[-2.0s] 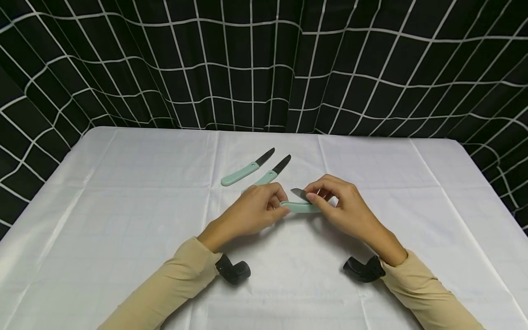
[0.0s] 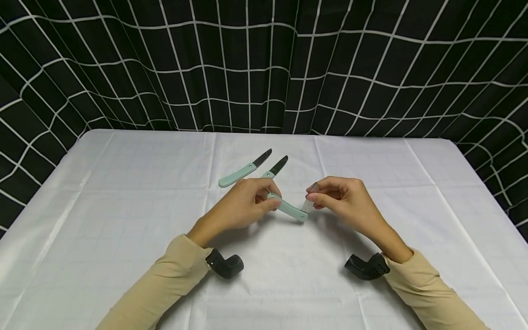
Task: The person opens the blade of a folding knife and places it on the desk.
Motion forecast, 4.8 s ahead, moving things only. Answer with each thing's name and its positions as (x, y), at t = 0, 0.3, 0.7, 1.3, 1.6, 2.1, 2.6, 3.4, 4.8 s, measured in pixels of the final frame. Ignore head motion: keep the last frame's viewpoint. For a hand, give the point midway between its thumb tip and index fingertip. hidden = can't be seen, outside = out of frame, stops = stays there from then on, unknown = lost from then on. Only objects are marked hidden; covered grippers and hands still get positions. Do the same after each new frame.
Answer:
mint green folding knife: (292, 210) (295, 202) (300, 184) (300, 194) (297, 195) (299, 189) (302, 174) (301, 188) (288, 190)
left hand: (290, 198) (290, 194) (287, 179) (291, 190) (288, 195) (290, 188) (290, 177) (290, 198) (283, 200)
right hand: (316, 194) (323, 186) (337, 169) (334, 174) (330, 179) (335, 173) (343, 166) (338, 171) (319, 179)

